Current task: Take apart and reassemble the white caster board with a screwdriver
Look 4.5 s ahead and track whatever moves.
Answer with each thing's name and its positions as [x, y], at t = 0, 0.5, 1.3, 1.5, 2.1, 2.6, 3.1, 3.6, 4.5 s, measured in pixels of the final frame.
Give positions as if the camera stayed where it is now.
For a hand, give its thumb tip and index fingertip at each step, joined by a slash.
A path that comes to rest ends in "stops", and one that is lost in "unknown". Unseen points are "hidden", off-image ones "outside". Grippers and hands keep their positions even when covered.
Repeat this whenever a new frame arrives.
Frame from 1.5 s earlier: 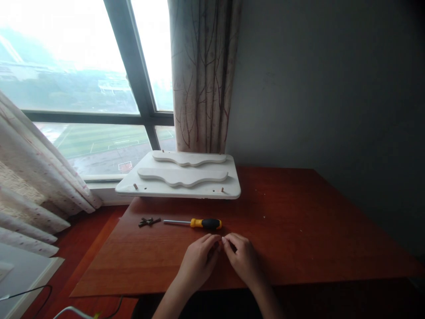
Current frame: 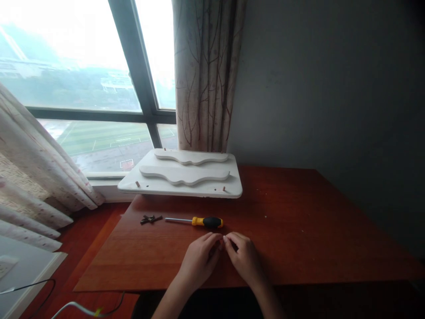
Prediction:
yellow and black screwdriver: [199, 222] [199, 222] [198, 221] [199, 222] [231, 241] [245, 250] stops
bunch of dark screws: [151, 220] [151, 220] [150, 218] [154, 218] [190, 238] [202, 250] stops
white caster board: [185, 172] [185, 172] [185, 172] [185, 172] [185, 172] [185, 172] [185, 172] [185, 172] [209, 181]
left hand: [217, 247]/[224, 242] [217, 247]/[224, 242] [153, 216]/[146, 210] [159, 219]/[155, 214] [186, 240]/[191, 235] [195, 256]/[202, 245] [173, 229]/[174, 216] [138, 184]/[136, 182] [162, 200]/[162, 201]
right hand: [226, 238]/[225, 249] [226, 237]/[225, 248] [208, 227]/[205, 214] [209, 228]/[200, 221] [246, 245]/[234, 241] [255, 256]/[246, 241] [253, 237]/[248, 223] [223, 188]/[224, 187] [254, 199]/[254, 204]

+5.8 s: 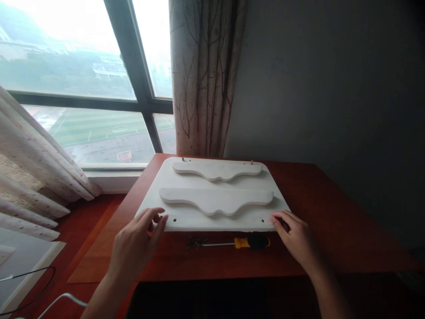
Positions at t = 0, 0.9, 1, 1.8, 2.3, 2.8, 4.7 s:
white wavy rail: [217, 171] [218, 171] [218, 172] [218, 162] [218, 155] [219, 154] [218, 158]
left hand: [164, 216]/[162, 214] [181, 173]/[182, 165] [181, 173]/[182, 166] [180, 163]/[181, 160] [184, 153]/[183, 151] [184, 153]/[183, 151] [183, 159]/[183, 156]
right hand: [273, 218]/[271, 218] [255, 174]/[253, 167] [256, 174]/[254, 167] [256, 166]/[253, 163] [256, 157]/[253, 155] [255, 156]/[251, 154] [254, 160]/[250, 158]

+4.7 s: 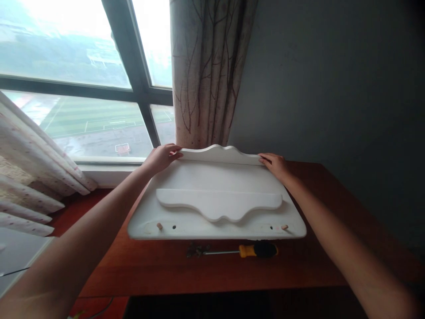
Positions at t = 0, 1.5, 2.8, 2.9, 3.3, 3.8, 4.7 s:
white wavy rail: [221, 204] [221, 204] [221, 191] stops
left hand: [183, 155]/[183, 152] [169, 206]/[171, 196] [169, 192]/[172, 184] [169, 193]/[173, 183] [168, 194]/[173, 185] [169, 193]/[173, 184] [165, 196]/[165, 184]
right hand: [260, 159]/[256, 156] [276, 207]/[274, 196] [276, 197]/[269, 188] [276, 196]/[268, 188] [275, 197]/[269, 187] [275, 195]/[268, 187] [281, 196]/[274, 188]

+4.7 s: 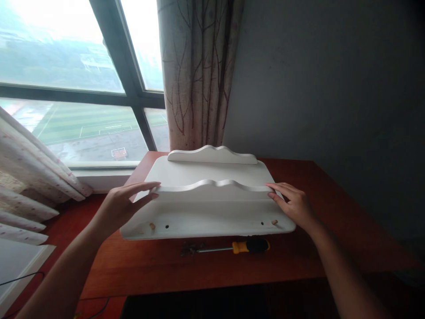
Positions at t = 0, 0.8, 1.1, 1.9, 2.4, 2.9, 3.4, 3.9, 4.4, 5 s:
white wavy rail: [215, 190] [219, 215] [218, 217] [218, 218] [218, 219] [218, 220] [218, 220] [218, 220] [216, 215] [218, 211]
left hand: [158, 196]/[159, 185] [147, 224]/[148, 211] [148, 225]/[149, 213] [148, 227]/[149, 214] [149, 228]/[150, 214] [149, 229]/[150, 213] [148, 229]/[149, 214] [148, 230]/[149, 216] [146, 224]/[149, 212] [152, 218]/[153, 208]
right hand: [271, 193]/[265, 186] [284, 218]/[278, 208] [285, 220]/[278, 209] [284, 222]/[277, 212] [283, 222]/[277, 212] [283, 223]/[277, 214] [282, 224]/[276, 215] [281, 224]/[276, 214] [277, 219]/[272, 209] [277, 216]/[273, 206]

